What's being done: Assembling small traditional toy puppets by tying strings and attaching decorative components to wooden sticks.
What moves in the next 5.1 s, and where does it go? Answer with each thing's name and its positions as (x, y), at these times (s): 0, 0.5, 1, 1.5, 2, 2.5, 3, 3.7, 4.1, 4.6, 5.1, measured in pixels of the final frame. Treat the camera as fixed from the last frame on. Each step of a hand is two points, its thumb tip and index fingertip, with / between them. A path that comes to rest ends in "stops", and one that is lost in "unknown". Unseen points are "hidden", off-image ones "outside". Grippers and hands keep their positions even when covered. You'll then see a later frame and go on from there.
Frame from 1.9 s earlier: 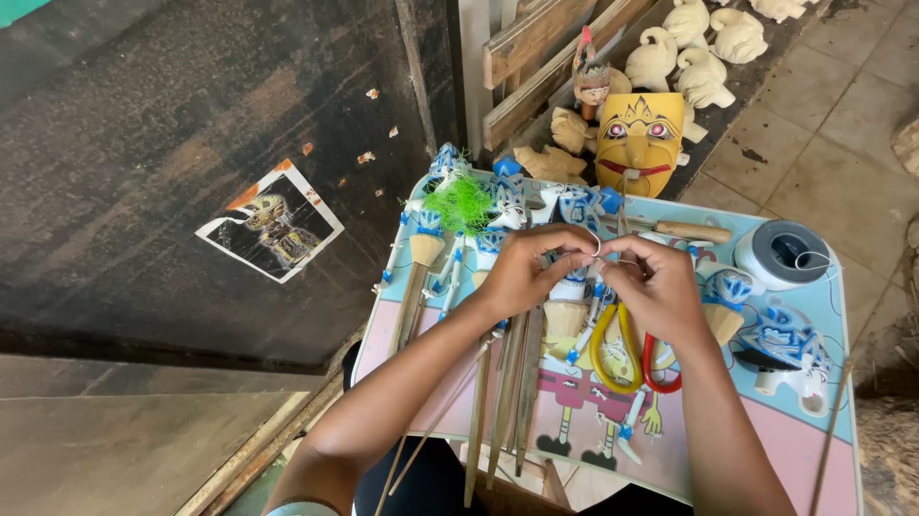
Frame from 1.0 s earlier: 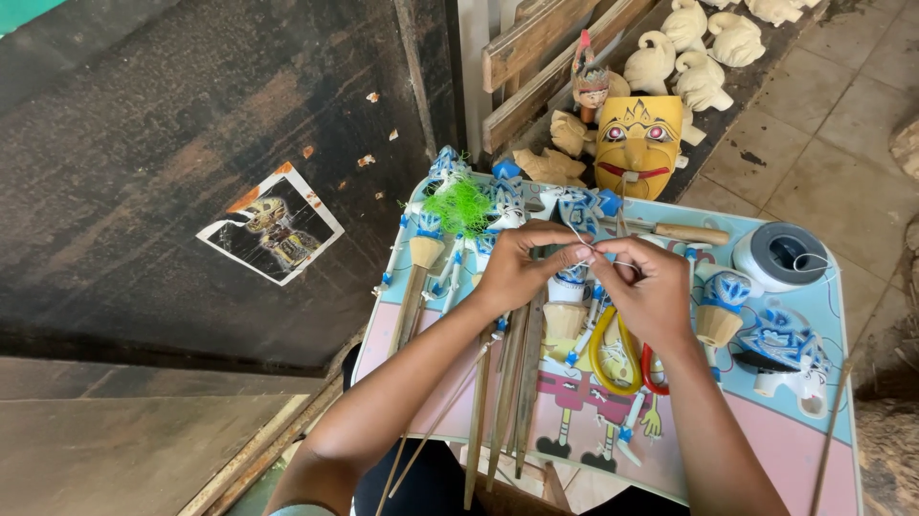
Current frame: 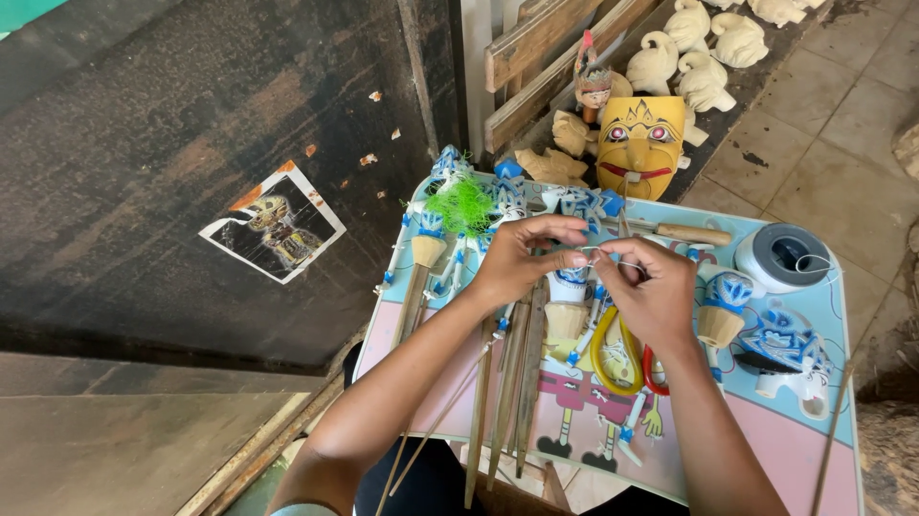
left hand: (591, 261)/(588, 226) (592, 252)/(593, 237) (590, 248)/(593, 235) (588, 245)/(588, 232) (581, 242)/(578, 230) (594, 257)/(595, 246) (598, 264)/(600, 248) (587, 247)/(593, 238) (585, 245)/(590, 238) (593, 257)/(595, 242) (589, 249)/(592, 240)
right hand: (597, 255)/(597, 254) (586, 256)/(589, 258) (618, 259)/(612, 239) (610, 262)/(599, 249) (614, 252)/(603, 244) (594, 257)/(596, 245) (600, 248)/(597, 241) (587, 259)/(587, 251) (587, 265)/(585, 263) (596, 259)/(592, 252) (587, 257)/(586, 252)

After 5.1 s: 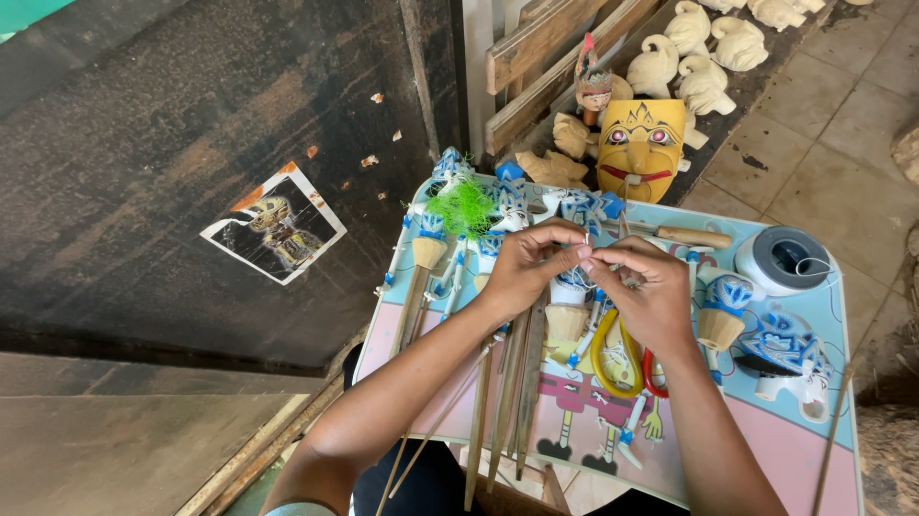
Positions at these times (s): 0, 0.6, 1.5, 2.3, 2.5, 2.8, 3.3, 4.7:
left hand: (589, 251)/(592, 242) (592, 251)/(592, 241) (595, 268)/(608, 243) (582, 249)/(596, 243) (581, 246)/(593, 241) (568, 231)/(570, 226) (583, 251)/(587, 249) (583, 252)/(589, 247)
right hand: (588, 259)/(586, 254) (589, 258)/(587, 235) (603, 263)/(597, 256) (601, 253)/(593, 250) (600, 253)/(595, 249) (598, 255)/(591, 252) (601, 248)/(596, 243) (595, 250)/(595, 243)

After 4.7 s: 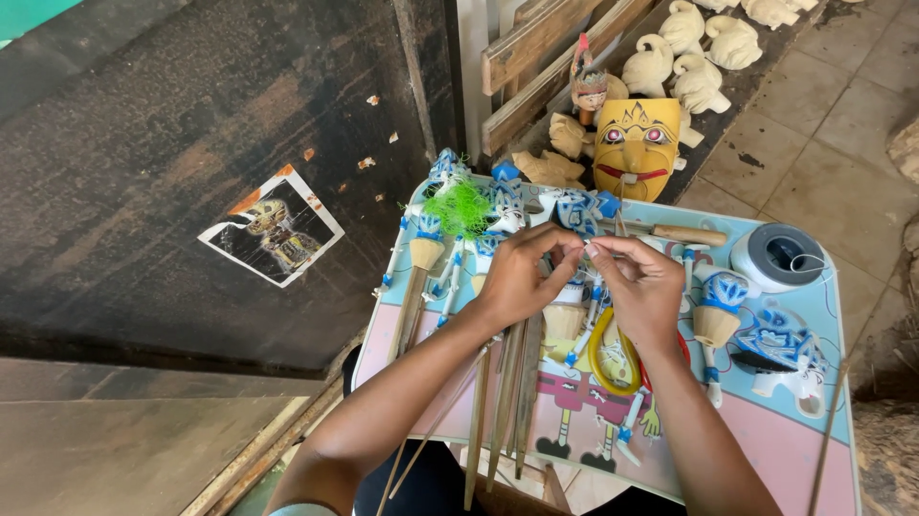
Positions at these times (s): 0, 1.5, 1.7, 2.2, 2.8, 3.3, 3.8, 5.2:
piece of white string: (587, 245) (592, 250) (585, 245) (589, 249) (590, 250) (584, 247) (600, 265) (626, 263)
left hand: (579, 251)/(585, 246) (584, 249)/(592, 244) (575, 242)/(582, 240) (581, 248)/(590, 242) (576, 248)/(588, 243) (571, 242)/(582, 240) (538, 258)/(553, 245) (542, 212)/(545, 220)
right hand: (591, 249)/(591, 242) (592, 250)/(586, 246) (594, 250)/(588, 246) (592, 251)/(587, 249) (587, 256)/(587, 251) (585, 253)/(584, 244) (606, 240)/(605, 235) (667, 227)/(663, 226)

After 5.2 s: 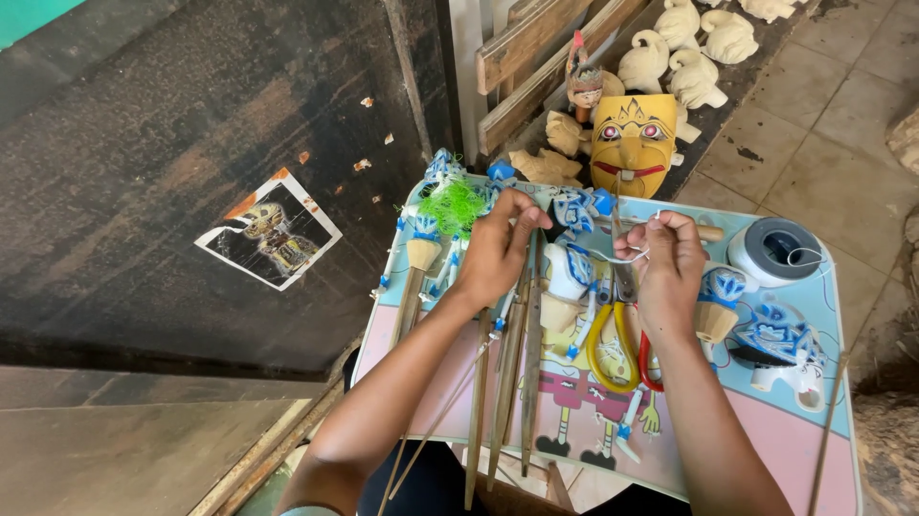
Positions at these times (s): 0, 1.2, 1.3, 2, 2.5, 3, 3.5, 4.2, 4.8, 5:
blue and white wooden puppet torso: (567, 284) (572, 280) (572, 280) (587, 270) (597, 264) (597, 264) (585, 261) (568, 255) stops
piece of white string: (620, 259) (531, 230) (531, 230) (535, 247) (560, 247) (558, 242) (560, 239) (613, 246) stops
left hand: (535, 210)/(538, 217) (517, 203)/(528, 212) (518, 201)/(528, 212) (504, 200)/(505, 205) (559, 258)/(580, 233) (550, 244)/(551, 251) (558, 236)/(566, 255) (545, 224)/(551, 241) (541, 226)/(544, 244) (540, 226)/(545, 244)
right hand: (661, 223)/(657, 221) (551, 284)/(580, 227) (552, 286)/(579, 228) (562, 283)/(598, 216) (566, 276)/(604, 212) (569, 278)/(603, 216) (570, 288)/(600, 221) (635, 265)/(619, 244) (625, 261)/(623, 243) (631, 255)/(629, 239)

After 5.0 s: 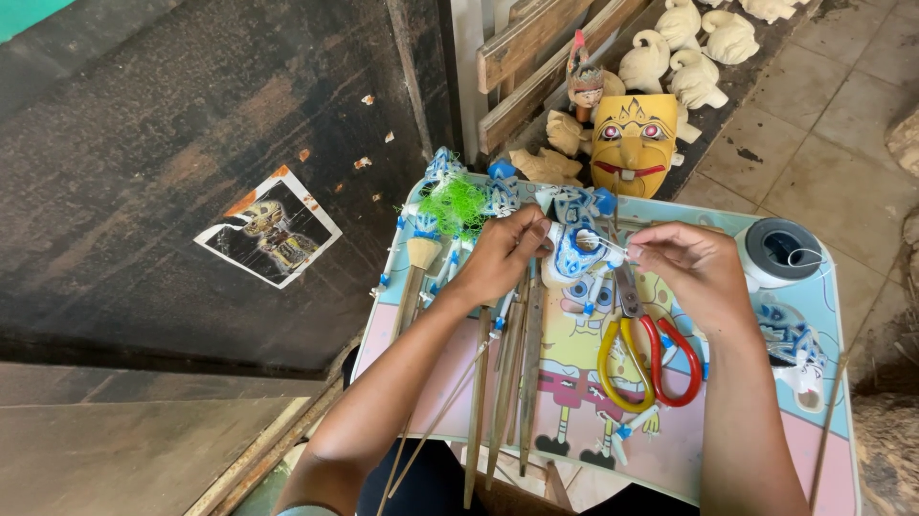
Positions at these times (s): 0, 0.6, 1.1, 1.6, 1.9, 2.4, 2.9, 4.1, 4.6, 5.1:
blue and white wooden puppet torso: (573, 252) (572, 252) (572, 244) (574, 241) (573, 240) (576, 248) (585, 250) (603, 260) stops
piece of white string: (615, 245) (612, 240) (610, 242) (608, 241) (610, 238) (615, 239) (624, 247) (555, 233) (548, 228) (538, 233)
left hand: (542, 225)/(547, 243) (538, 220)/(543, 239) (571, 256)/(533, 235) (572, 261)/(533, 236) (569, 251)/(531, 234) (576, 266)/(536, 240) (582, 272)/(542, 245) (576, 264)/(544, 247) (533, 206)/(531, 231) (506, 194)/(510, 214)
right hand: (633, 254)/(632, 238) (632, 250)/(631, 234) (636, 245)/(635, 222) (626, 247)/(620, 242) (630, 243)/(618, 246) (632, 249)/(638, 226) (647, 258)/(635, 233) (588, 280)/(597, 238) stops

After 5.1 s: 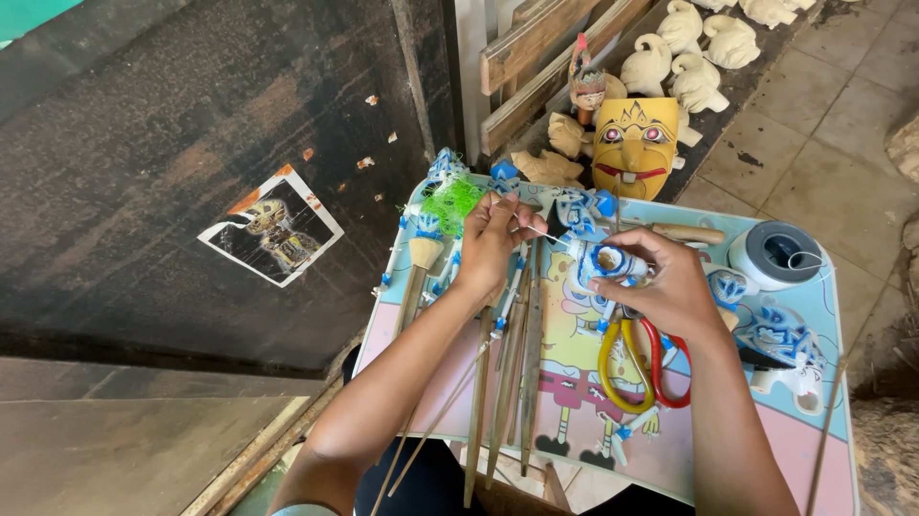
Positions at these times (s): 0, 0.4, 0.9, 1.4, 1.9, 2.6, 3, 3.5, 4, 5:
blue and white wooden puppet torso: (603, 265) (605, 267) (609, 268) (610, 270) (615, 266) (611, 268) (614, 270) (610, 278) (591, 294) (568, 289)
piece of white string: (541, 234) (545, 237) (542, 227) (539, 223) (567, 244) (566, 242) (566, 243) (568, 233) (570, 250) (578, 251)
left hand: (509, 195)/(513, 215) (510, 195)/(510, 217) (520, 195)/(505, 207) (524, 198)/(496, 188) (571, 259)/(589, 232) (559, 244)/(548, 252) (550, 238)/(545, 242) (554, 226)/(560, 225) (562, 240)/(564, 241) (574, 250)/(575, 252)
right hand: (596, 286)/(603, 244) (598, 287)/(603, 249) (599, 289)/(607, 251) (601, 290)/(609, 253) (607, 288)/(609, 246) (601, 286)/(598, 244) (603, 286)/(604, 240) (614, 278)/(605, 238) (598, 283)/(589, 254) (583, 268)/(578, 249)

